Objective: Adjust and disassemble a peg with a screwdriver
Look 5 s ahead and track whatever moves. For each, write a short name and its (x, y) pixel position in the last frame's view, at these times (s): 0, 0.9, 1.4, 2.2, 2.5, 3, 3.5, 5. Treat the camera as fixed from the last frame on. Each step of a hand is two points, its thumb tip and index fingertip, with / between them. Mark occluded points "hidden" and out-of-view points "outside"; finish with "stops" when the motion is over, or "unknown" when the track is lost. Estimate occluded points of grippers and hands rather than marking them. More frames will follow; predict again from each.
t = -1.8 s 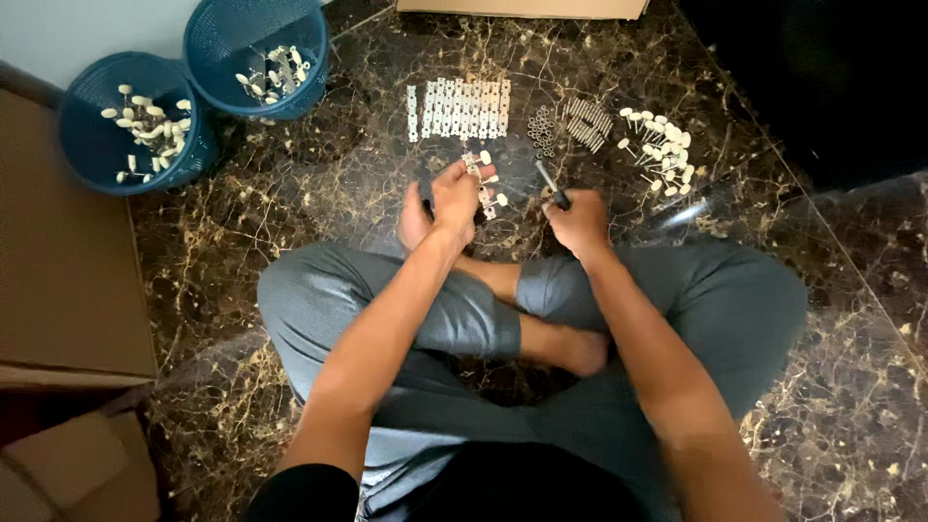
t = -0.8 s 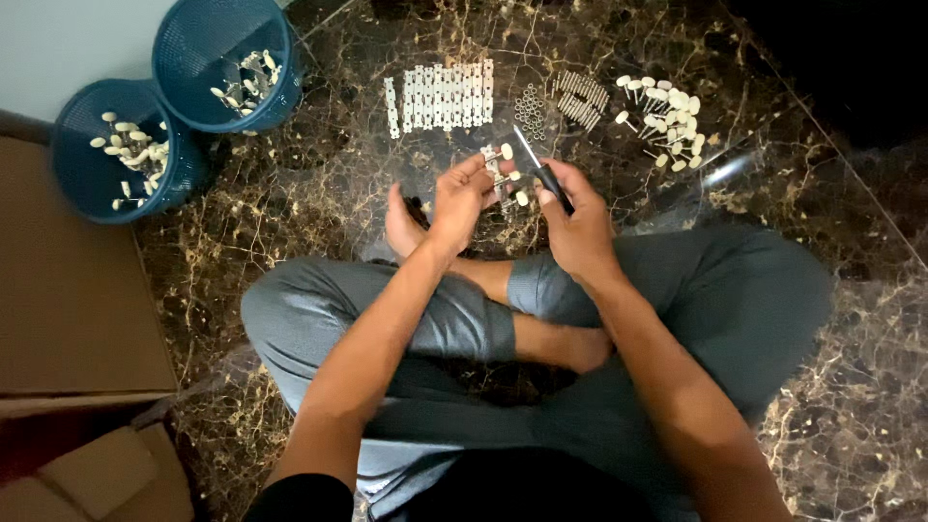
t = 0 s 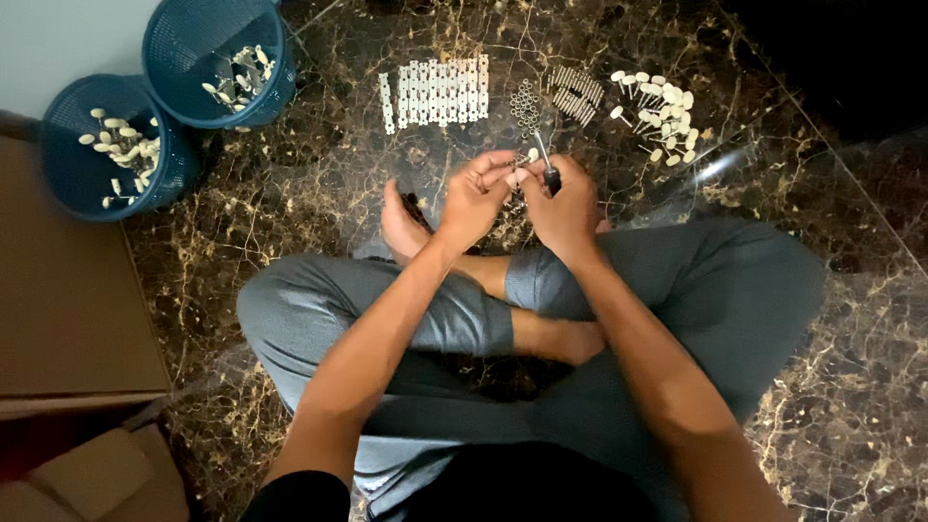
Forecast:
black-handled screwdriver: (548, 165) (544, 167) (539, 164) (532, 173) (532, 177) (552, 157) (546, 166) (528, 183)
left hand: (519, 175)/(516, 151) (514, 175)/(525, 153) (511, 168)/(512, 162) (499, 169)/(509, 185) (505, 170)/(515, 185) (506, 168)/(517, 159) (511, 174)/(514, 158) (512, 187)/(524, 164)
right hand: (519, 176)/(529, 173) (537, 168)/(536, 168) (535, 171)/(530, 167) (522, 174)/(523, 169) (521, 181)/(522, 174) (535, 172)/(530, 170) (531, 173)/(526, 167) (527, 171)/(531, 164)

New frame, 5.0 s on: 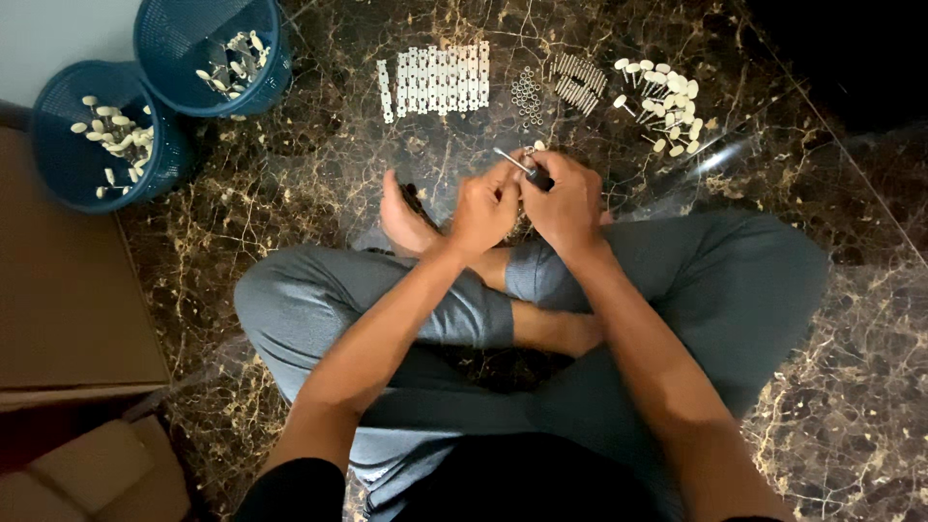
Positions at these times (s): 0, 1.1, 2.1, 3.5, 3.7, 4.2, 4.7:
black-handled screwdriver: (528, 171) (521, 178) (568, 139) (547, 161) (531, 183) (525, 193) (527, 163)
metal tuner plate with pegs: (521, 175) (520, 176) (478, 165) (469, 153) stops
white-knobbed tuning peg: (538, 146) (524, 144) (481, 139) (460, 118) (455, 118) stops
left hand: (512, 175)/(524, 152) (509, 163)/(517, 150) (469, 135)/(478, 143) (445, 122)/(453, 121) (438, 122)/(447, 123) stops
right hand: (527, 159)/(532, 152) (526, 164)/(526, 160) (556, 144)/(556, 141) (536, 186)/(537, 176) (531, 197)/(530, 177) (523, 197)/(518, 177) (530, 180)/(532, 176)

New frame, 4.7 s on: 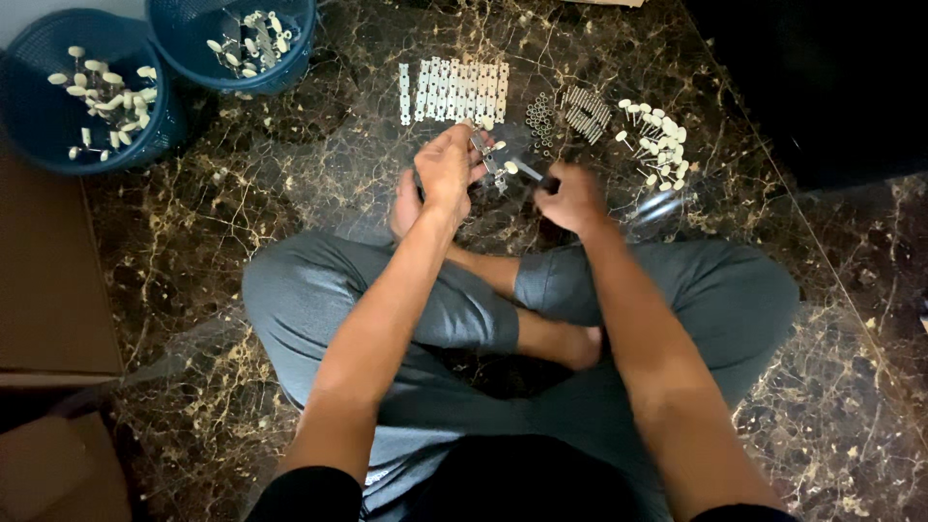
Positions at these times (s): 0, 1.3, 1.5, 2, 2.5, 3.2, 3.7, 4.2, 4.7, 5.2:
black-handled screwdriver: (539, 178) (545, 146) (543, 147) (549, 141) (551, 152) (639, 78) (608, 82) (591, 94) (592, 93) (605, 73)
metal tuner plate with pegs: (490, 161) (484, 157) (485, 158) (491, 162) (516, 184) (513, 177) (514, 178) (512, 180) (516, 178) (518, 172)
white-knobbed tuning peg: (486, 125) (482, 122) (482, 122) (493, 125) (526, 150) (522, 146) (523, 146) (521, 149) (524, 147) (528, 142)
left hand: (471, 131)/(477, 130) (464, 125)/(472, 128) (465, 123)/(472, 127) (470, 128)/(478, 132) (513, 147)/(519, 148) (504, 141)/(510, 144) (504, 140)/(511, 142) (503, 145)/(509, 147) (508, 143)/(514, 143) (511, 134)/(516, 140)
right hand: (541, 194)/(541, 191) (550, 152)/(553, 142) (548, 151)/(552, 140) (547, 141)/(546, 141) (525, 161)/(520, 161) (619, 99)/(615, 93) (607, 96)/(602, 97) (586, 111)/(594, 108) (590, 106)/(594, 109) (592, 80)/(593, 96)

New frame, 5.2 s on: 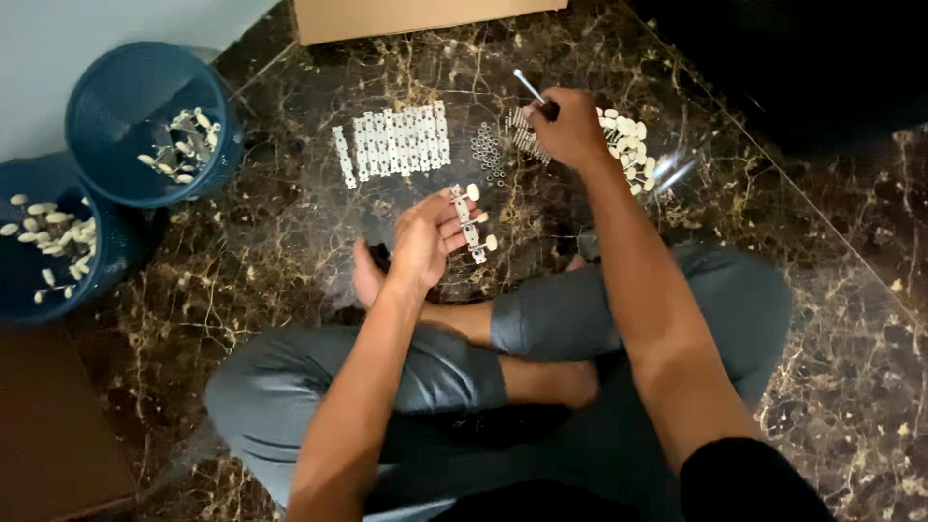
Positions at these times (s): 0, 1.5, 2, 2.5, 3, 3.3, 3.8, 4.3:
black-handled screwdriver: (539, 99) (524, 202) (687, 74) (659, 118) (654, 121) (649, 123) (660, 110) (504, 251)
metal tuner plate with pegs: (468, 225) (485, 234) (481, 231) (477, 231) (477, 230) (478, 231) (476, 228) (478, 243)
white-knobbed tuning peg: (471, 193) (503, 213) (651, 102) (651, 135) (643, 139) (640, 139) hidden hidden
left hand: (450, 191)/(460, 191) (487, 222)/(478, 204) (483, 220)/(477, 202) (479, 219)/(472, 203) (480, 220)/(473, 204) (479, 219)/(473, 203) (477, 216)/(472, 200) (481, 225)/(475, 210)
right hand: (527, 109)/(533, 123) (503, 210)/(503, 225) (664, 103)/(661, 111) (643, 144)/(647, 140) (648, 148)/(644, 143) (646, 148)/(643, 139) (654, 132)/(657, 129) (494, 257)/(490, 232)

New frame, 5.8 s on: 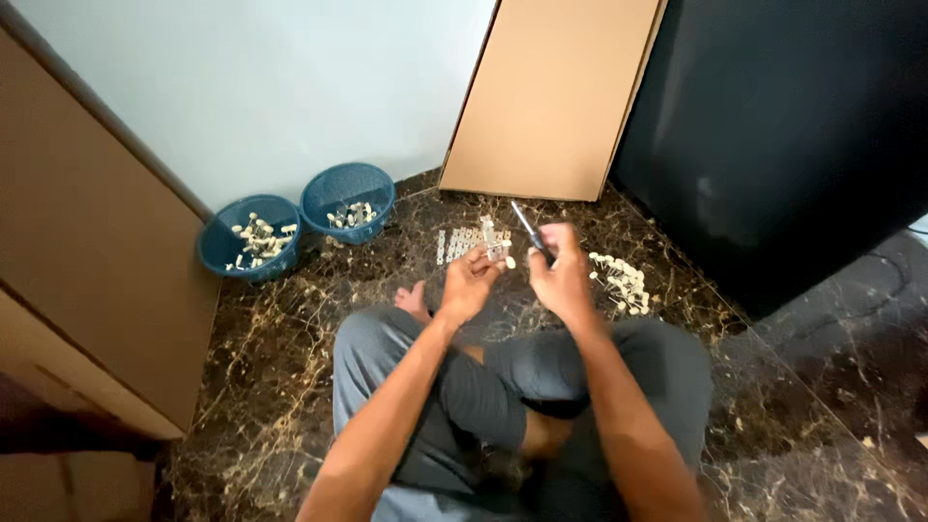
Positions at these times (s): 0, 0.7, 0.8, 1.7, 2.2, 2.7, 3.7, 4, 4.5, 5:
black-handled screwdriver: (532, 235) (482, 246) (449, 259) (475, 234) (493, 217) stops
metal tuner plate with pegs: (492, 242) (411, 180) (405, 172) (428, 178) (456, 191) (471, 203) (478, 207) stops
left hand: (507, 264)/(502, 246) (429, 193)/(419, 183) (425, 185)/(412, 173) (446, 194)/(436, 182) (465, 204)/(461, 191) (478, 216)/(475, 201) (475, 216)/(478, 202) (476, 219)/(479, 206) (482, 223)/(481, 210) (485, 222)/(484, 209)
right hand: (528, 251)/(536, 231) (485, 256)/(491, 249) (458, 269)/(461, 245) (442, 245)/(450, 247) (491, 225)/(493, 212) (495, 228)/(496, 222) (498, 235)/(494, 222) (504, 230)/(500, 220) (507, 230)/(514, 239) (499, 228)/(512, 230)

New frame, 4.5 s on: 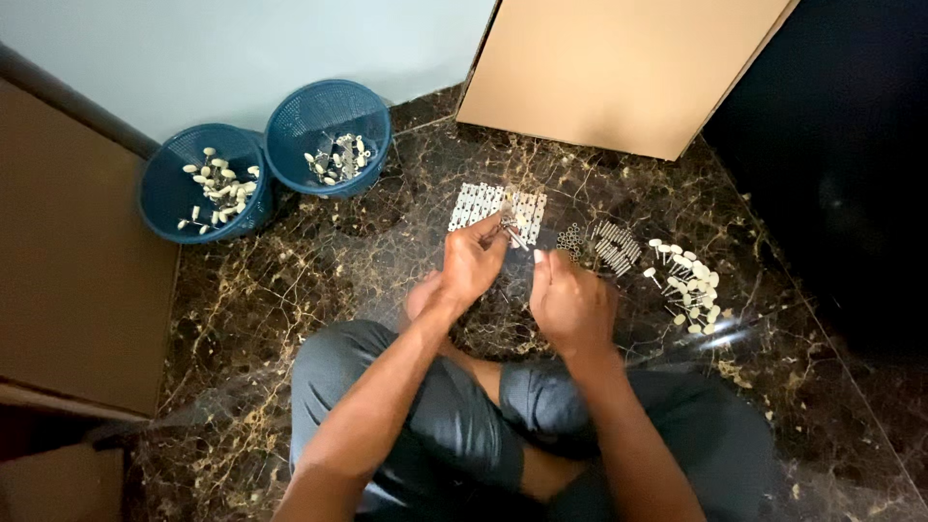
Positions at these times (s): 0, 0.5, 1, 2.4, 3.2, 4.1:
right hand: (542, 260)/(550, 269) (530, 262)/(549, 260) (536, 261)/(550, 259) (535, 258)/(543, 245) stops

